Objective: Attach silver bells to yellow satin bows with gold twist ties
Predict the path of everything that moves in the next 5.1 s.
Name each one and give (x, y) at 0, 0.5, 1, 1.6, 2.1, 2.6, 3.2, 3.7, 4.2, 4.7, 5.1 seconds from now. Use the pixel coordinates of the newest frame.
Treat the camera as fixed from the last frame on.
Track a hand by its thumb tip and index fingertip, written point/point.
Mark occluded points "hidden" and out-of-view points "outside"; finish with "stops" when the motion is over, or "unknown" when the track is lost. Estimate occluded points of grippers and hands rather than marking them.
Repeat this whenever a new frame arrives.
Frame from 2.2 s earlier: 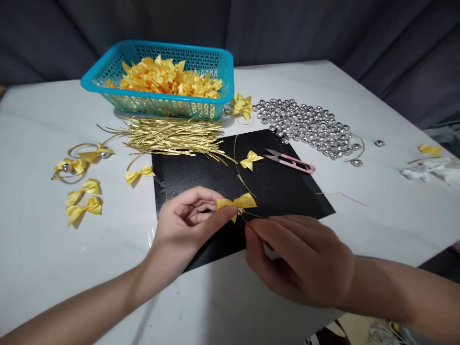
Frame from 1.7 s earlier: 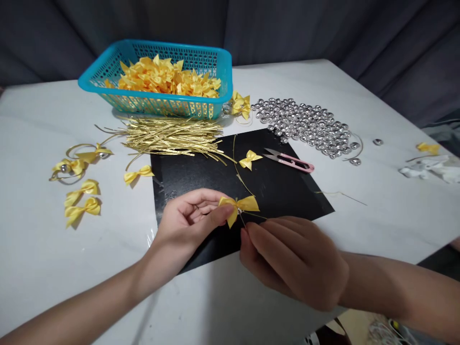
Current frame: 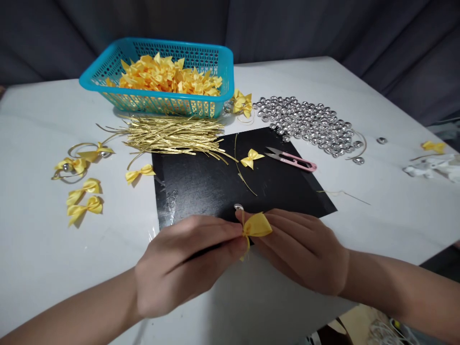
yellow satin bow: (252, 228) (246, 220) (242, 231) (240, 213) (227, 192) (222, 187) (220, 188) (226, 196) (223, 192) (221, 186) (222, 183)
silver bell: (239, 208) (238, 207) (234, 209) (236, 207) (237, 206) (230, 199) (228, 202) (225, 205) (219, 199) (221, 193) (229, 188)
needle with yellow thread: hidden hidden hidden (250, 185) (302, 62) hidden hidden hidden (308, 107) (349, 62) hidden
left hand: (237, 242)/(261, 256) (235, 236)/(260, 251) (238, 233)/(251, 248) (230, 222)/(243, 227) (223, 195)/(224, 194) (220, 192)/(215, 189) (220, 192)/(213, 191) (220, 191)/(215, 198) (221, 183)/(213, 175) (221, 183)/(212, 176) (223, 186)/(209, 169)
right hand: (253, 236)/(245, 234) (249, 230)/(242, 233) (250, 224)/(242, 229) (263, 192)/(261, 200) (292, 73)/(296, 108) unknown

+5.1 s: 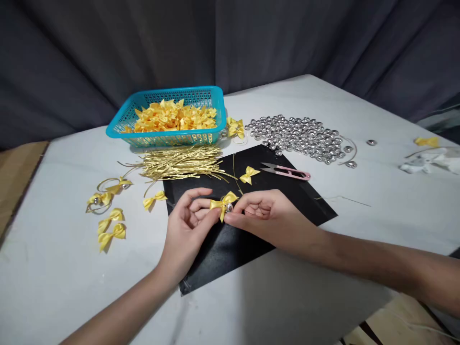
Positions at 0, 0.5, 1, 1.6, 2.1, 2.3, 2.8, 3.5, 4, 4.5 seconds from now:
yellow satin bow: (224, 203) (226, 206) (226, 206) (216, 205) (219, 210) (226, 220) (221, 208) stops
silver bell: (229, 207) (230, 210) (230, 210) (230, 217) (230, 223) (231, 226) (224, 213) (228, 217) (225, 216) (227, 213)
needle with yellow thread: hidden hidden hidden hidden (340, 108) (290, 70) (228, 97) hidden hidden hidden
left hand: (224, 206)/(212, 192) (230, 212)/(219, 201) (229, 212)/(222, 197) (228, 209)/(226, 200) (228, 214)/(231, 206) (232, 226)/(239, 214) (225, 213)/(215, 215) (227, 214)/(218, 208) (225, 213)/(217, 207) (225, 212)/(215, 205)
right hand: (219, 223)/(235, 224) (222, 219)/(233, 215) (230, 211)/(236, 215) (264, 182)/(257, 194) (341, 99)/(322, 91) (294, 80)/(301, 59) (233, 103)/(234, 95) (248, 154)/(237, 169) (228, 222)/(230, 220) (225, 216)/(230, 214)

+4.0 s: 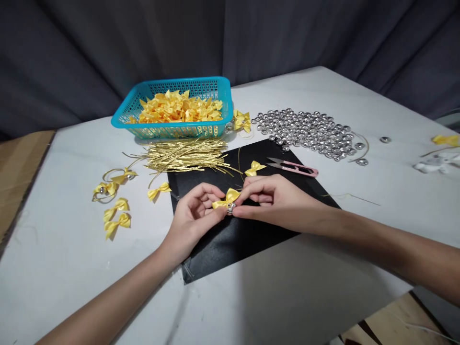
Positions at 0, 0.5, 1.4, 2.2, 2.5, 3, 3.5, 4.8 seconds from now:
yellow satin bow: (226, 199) (227, 199) (214, 230) (230, 228) (229, 223) (231, 213) (234, 200) (233, 199)
silver bell: (231, 208) (233, 205) (213, 224) hidden hidden (229, 220) (240, 205) (236, 208)
left hand: (230, 206)/(223, 199) (230, 205)/(221, 197) (206, 187)/(221, 181) (244, 215)/(249, 240) (242, 208)/(244, 204) (229, 194)/(230, 199) (228, 198)/(231, 207) (233, 198)/(230, 206)
right hand: (233, 214)/(235, 213) (230, 209)/(235, 208) (238, 174)/(210, 177) (327, 89)/(281, 90) (287, 141)/(260, 152) (234, 214)/(235, 222) (237, 204)/(242, 201) (235, 202)/(239, 205)

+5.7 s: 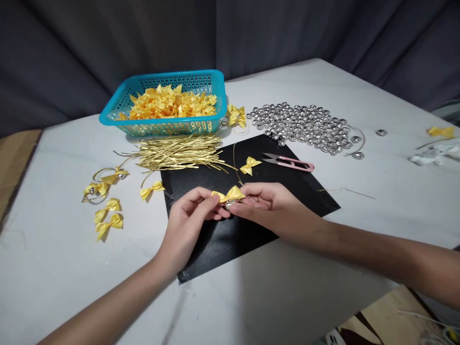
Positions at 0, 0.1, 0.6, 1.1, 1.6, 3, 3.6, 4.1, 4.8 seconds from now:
yellow satin bow: (228, 196) (228, 195) (227, 194) (229, 195) (229, 195) (229, 197) (234, 204) (235, 207) (231, 199)
silver bell: (229, 204) (230, 203) (232, 201) (232, 203) (235, 201) (233, 205) (235, 214) (234, 218) (234, 208)
left hand: (222, 194)/(221, 203) (220, 193)/(222, 202) (224, 198)/(225, 204) (224, 197)/(228, 206) (231, 202)/(228, 208) (225, 199)/(219, 201) (222, 201)/(225, 216) (222, 202)/(225, 215) (228, 202)/(227, 210)
right hand: (224, 206)/(238, 212) (226, 205)/(242, 211) (229, 203)/(234, 205) (228, 205)/(246, 210) (229, 205)/(242, 209) (228, 209)/(244, 213) (232, 221)/(235, 221) (229, 230)/(235, 221) (232, 207)/(241, 215)

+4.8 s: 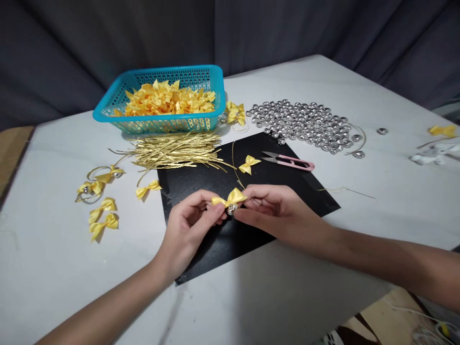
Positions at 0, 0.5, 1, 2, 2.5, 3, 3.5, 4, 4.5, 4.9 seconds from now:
yellow satin bow: (229, 199) (224, 212) (228, 207) (227, 201) (229, 200) (230, 198) (231, 200) (232, 198) (233, 199) (228, 201)
left hand: (226, 202)/(224, 210) (240, 217)/(233, 196) (240, 213)/(237, 209) (224, 201)/(227, 180) (223, 198)/(224, 179) (225, 197)/(213, 187) (227, 197)/(213, 186) (228, 199)/(214, 189) (234, 207)/(231, 205) (234, 208)/(230, 203)
right hand: (229, 208)/(239, 215) (231, 203)/(234, 210) (316, 109)/(295, 94) (233, 221)/(240, 221) (233, 207)/(238, 213) (230, 203)/(243, 211) (229, 206)/(247, 214) (234, 206)/(241, 207) (235, 206)/(243, 206) (247, 175)/(241, 181)

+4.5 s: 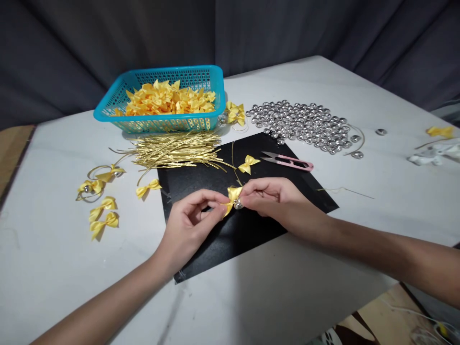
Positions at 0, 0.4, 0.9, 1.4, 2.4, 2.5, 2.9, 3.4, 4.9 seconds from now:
yellow satin bow: (232, 198) (228, 201) (230, 203) (225, 204) (226, 206) (224, 201) (224, 198) (222, 197) (225, 202)
silver bell: (238, 204) (236, 205) (236, 210) (235, 208) (232, 216) (230, 212) (229, 206) (225, 207) (223, 212)
left hand: (233, 206)/(231, 204) (233, 207)/(230, 202) (233, 208)/(230, 208) (230, 212)/(226, 212) (228, 207)/(222, 202) (228, 207)/(219, 198) (228, 206)/(211, 196) (224, 201)/(211, 191) (220, 204)/(216, 204)
right hand: (235, 205)/(242, 205) (247, 175)/(240, 181) (250, 202)/(257, 199) (229, 216)/(239, 224) (223, 209)/(231, 209) (222, 206)/(229, 208) (225, 200)/(227, 204) (225, 204)/(227, 206) (330, 97)/(314, 116)

